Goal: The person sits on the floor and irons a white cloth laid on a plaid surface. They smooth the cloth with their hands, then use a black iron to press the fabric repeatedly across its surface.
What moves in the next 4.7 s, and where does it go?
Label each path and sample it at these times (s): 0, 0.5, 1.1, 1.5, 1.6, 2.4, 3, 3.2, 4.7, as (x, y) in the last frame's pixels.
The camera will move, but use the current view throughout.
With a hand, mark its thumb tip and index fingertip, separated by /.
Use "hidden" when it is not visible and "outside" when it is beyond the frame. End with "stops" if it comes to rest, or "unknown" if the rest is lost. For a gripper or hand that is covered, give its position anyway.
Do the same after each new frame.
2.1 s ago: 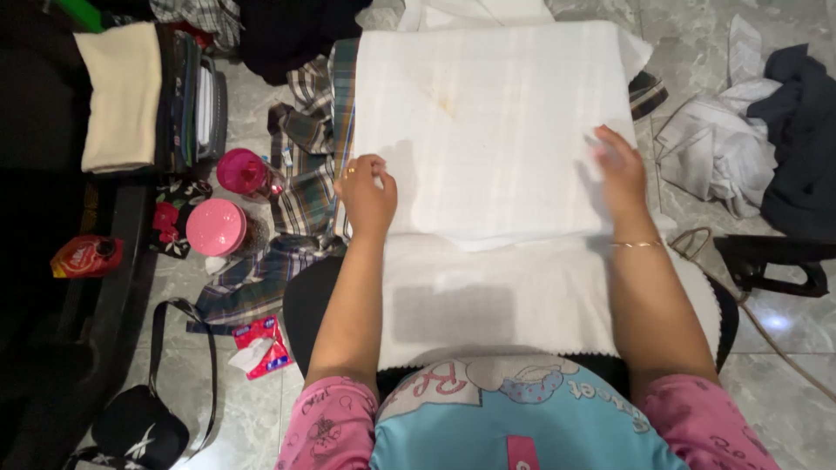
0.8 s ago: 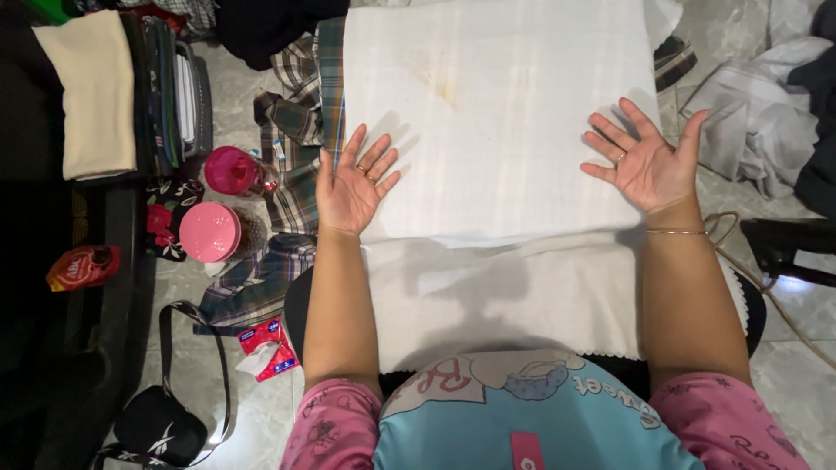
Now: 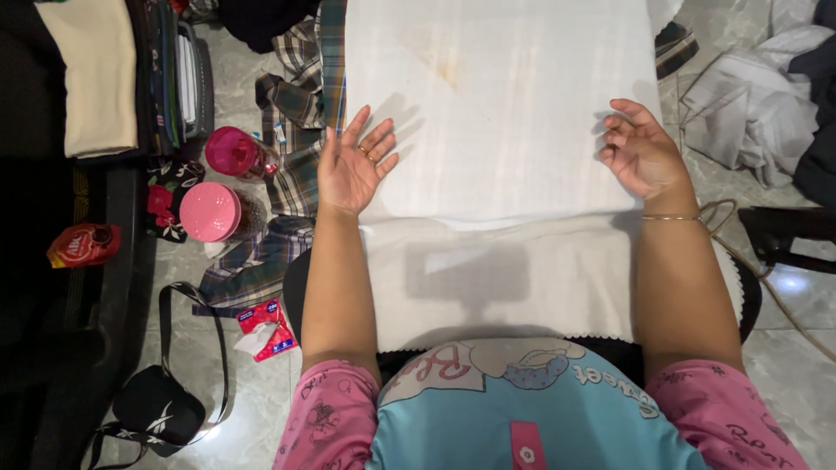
left hand: (331, 129)/(369, 111) (328, 130)/(366, 111) (333, 130)/(371, 111) (334, 130)/(370, 110) (334, 129)/(370, 109) (373, 144)/(381, 130) stops
right hand: (612, 142)/(615, 105) (609, 144)/(614, 103) (607, 140)/(612, 103) (606, 141)/(611, 103) (607, 140)/(611, 103) (605, 136)/(607, 125) (602, 136)/(603, 122) (605, 135)/(607, 127) (683, 102)/(685, 105)

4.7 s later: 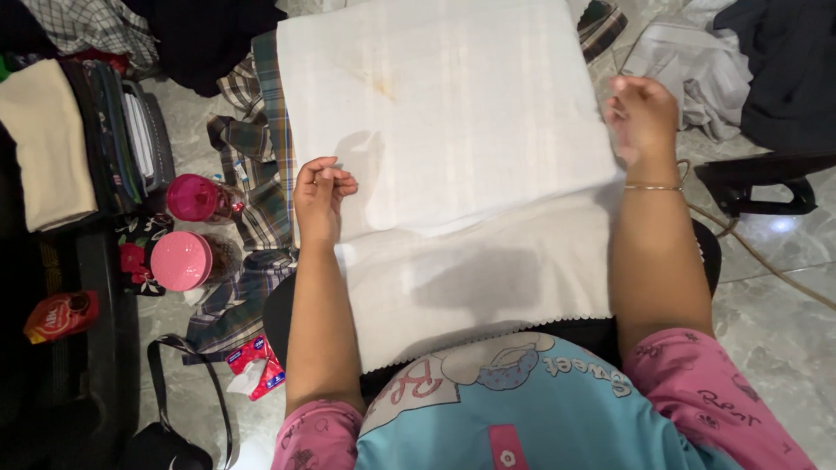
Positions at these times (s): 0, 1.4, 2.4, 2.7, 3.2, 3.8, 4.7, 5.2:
white cloth with scalloped edge: (455, 167) (455, 167) (447, 175) (445, 194) (447, 255) (461, 300) (442, 277) (438, 290)
left hand: (327, 169)/(331, 162) (346, 170)/(350, 169) (362, 352)/(352, 363) (350, 293)/(358, 285) (383, 276)/(358, 257) (336, 249)/(337, 236) (406, 257)/(408, 247) (424, 269)/(397, 251)
right hand: (614, 80)/(617, 82) (630, 91)/(619, 77) (540, 135)/(511, 147) (402, 320)/(391, 252) (381, 281)/(349, 276) (389, 302)/(347, 298) (392, 286)/(350, 286) (364, 313)/(334, 313)

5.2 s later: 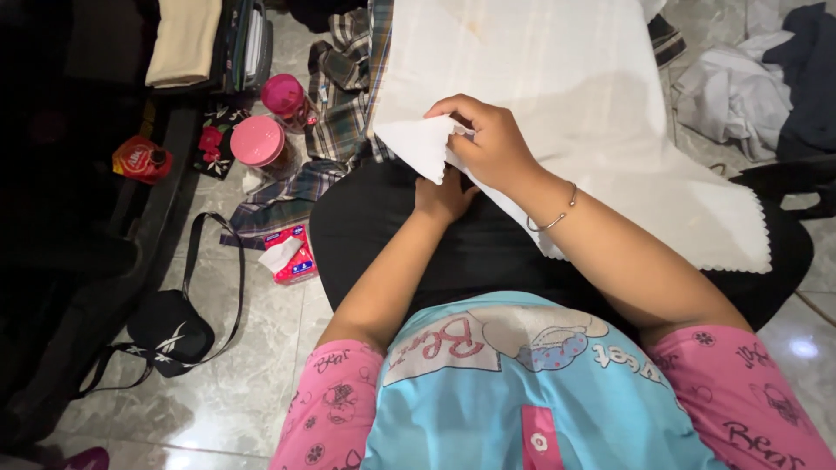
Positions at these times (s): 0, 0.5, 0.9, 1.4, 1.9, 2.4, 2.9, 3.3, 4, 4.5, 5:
white cloth with scalloped edge: (530, 99) (523, 78) (513, 70) (507, 110) (501, 137) (512, 112) (511, 126) (516, 108) (521, 119) (517, 113) (517, 113)
black iron: (790, 187) (790, 187) (790, 187) (790, 187) (790, 187) (790, 187) (790, 187) (790, 187) (790, 187) (790, 187) (796, 143)
left hand: (476, 189)/(453, 174) (465, 214)/(434, 205) (445, 246)/(434, 242) (428, 246)/(441, 254) (377, 155)/(369, 148) (386, 183)/(373, 169) (382, 195)/(372, 186) (495, 87)/(488, 51) (433, 99)/(413, 61) (448, 77)/(419, 53) (434, 91)/(413, 59)
right hand: (450, 133)/(432, 114) (441, 135)/(423, 115) (404, 171)/(387, 149) (651, 140)/(691, 145) (660, 163)/(667, 172) (808, 188)/(811, 189) (775, 214)/(776, 213) (514, 104)/(517, 69) (696, 121)/(714, 97) (809, 206)/outside (800, 141)/(823, 139)

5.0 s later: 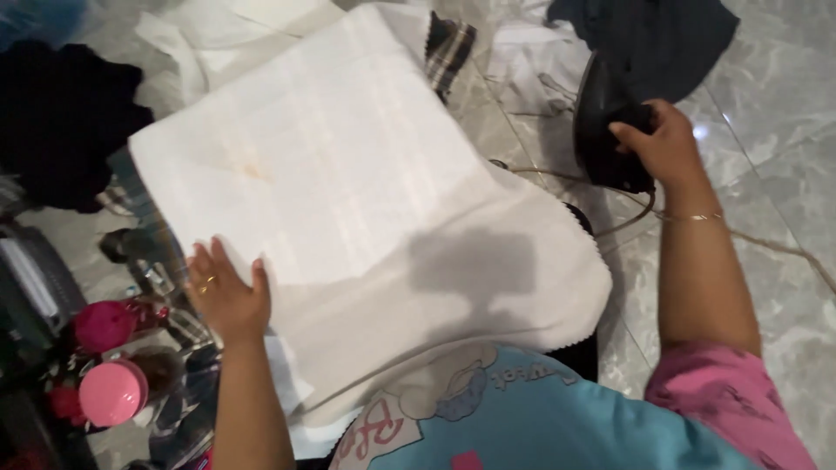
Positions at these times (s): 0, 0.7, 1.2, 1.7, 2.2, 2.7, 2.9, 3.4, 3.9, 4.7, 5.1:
black iron: (611, 128) (452, 172) (430, 102) (393, 36) (395, 73) (428, 162) (432, 188) (426, 191) (378, 81) (361, 86) (398, 168)
left hand: (256, 263)/(211, 242) (266, 257)/(216, 238) (250, 260)/(217, 237) (245, 264)/(217, 238) (245, 270)/(218, 245) (254, 266)/(221, 244) (255, 265)/(221, 243) (258, 275)/(221, 251) (243, 278)/(217, 250) (243, 285)/(216, 256) (254, 282)/(221, 257)
right hand: (614, 127)/(631, 115) (424, 143)/(449, 121) (399, 61)/(425, 37) outside (362, 37)/(382, 15) (399, 135)/(417, 106) (404, 167)/(424, 140) (400, 167)/(422, 146) (342, 40)/(366, 15) (327, 56)/(341, 41) (353, 144)/(385, 116)

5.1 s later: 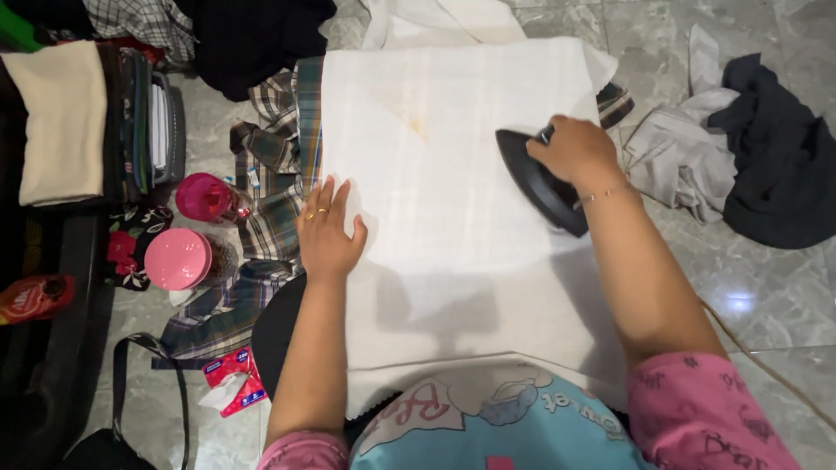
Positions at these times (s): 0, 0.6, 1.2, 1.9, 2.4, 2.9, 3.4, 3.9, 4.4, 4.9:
black iron: (543, 181) (535, 235) (521, 131) (512, 68) (509, 148) (501, 235) (494, 235) (483, 128) (475, 72) (474, 116)
right hand: (524, 141)/(555, 133) (523, 206)/(546, 201) (513, 83)/(539, 80) (501, 29)/(519, 29) (495, 108)/(519, 106) (483, 212)/(507, 198) (473, 210)/(501, 204) (472, 82)/(500, 82) (462, 29)/(481, 30) (455, 78)/(484, 65)

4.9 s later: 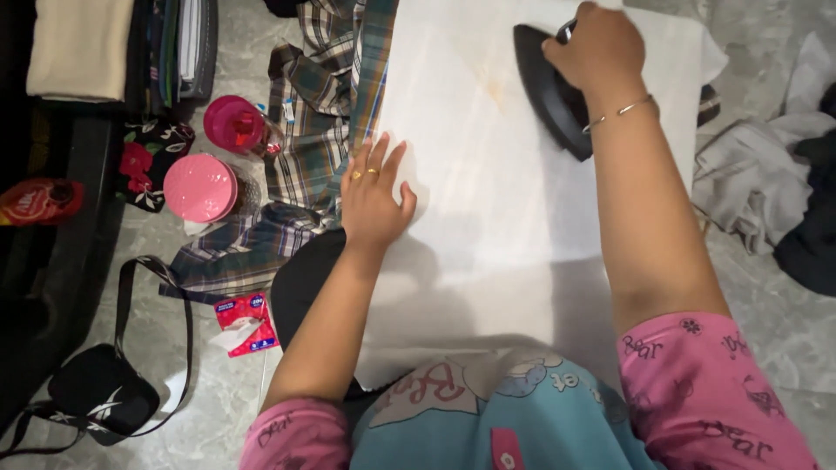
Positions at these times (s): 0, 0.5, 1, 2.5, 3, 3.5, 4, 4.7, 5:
black iron: (555, 91) (538, 203) (530, 247) (521, 55) (496, 174) (464, 230) (419, 207) (419, 230) (411, 196)
left hand: (402, 184)/(405, 145) (407, 184)/(403, 148) (408, 184)/(404, 148) (401, 184)/(401, 150) (397, 182)/(380, 138) (324, 163)/(342, 148) (322, 153)/(351, 147) (321, 154)/(352, 147) (331, 157)/(352, 133)
right hand: (547, 42)/(583, 34) (522, 173)/(552, 153) (516, 221)/(542, 207) outside (478, 142)/(508, 137) (452, 217)/(474, 204) (403, 189)/(428, 182) (410, 220)/(432, 209) (395, 170)/(423, 166)

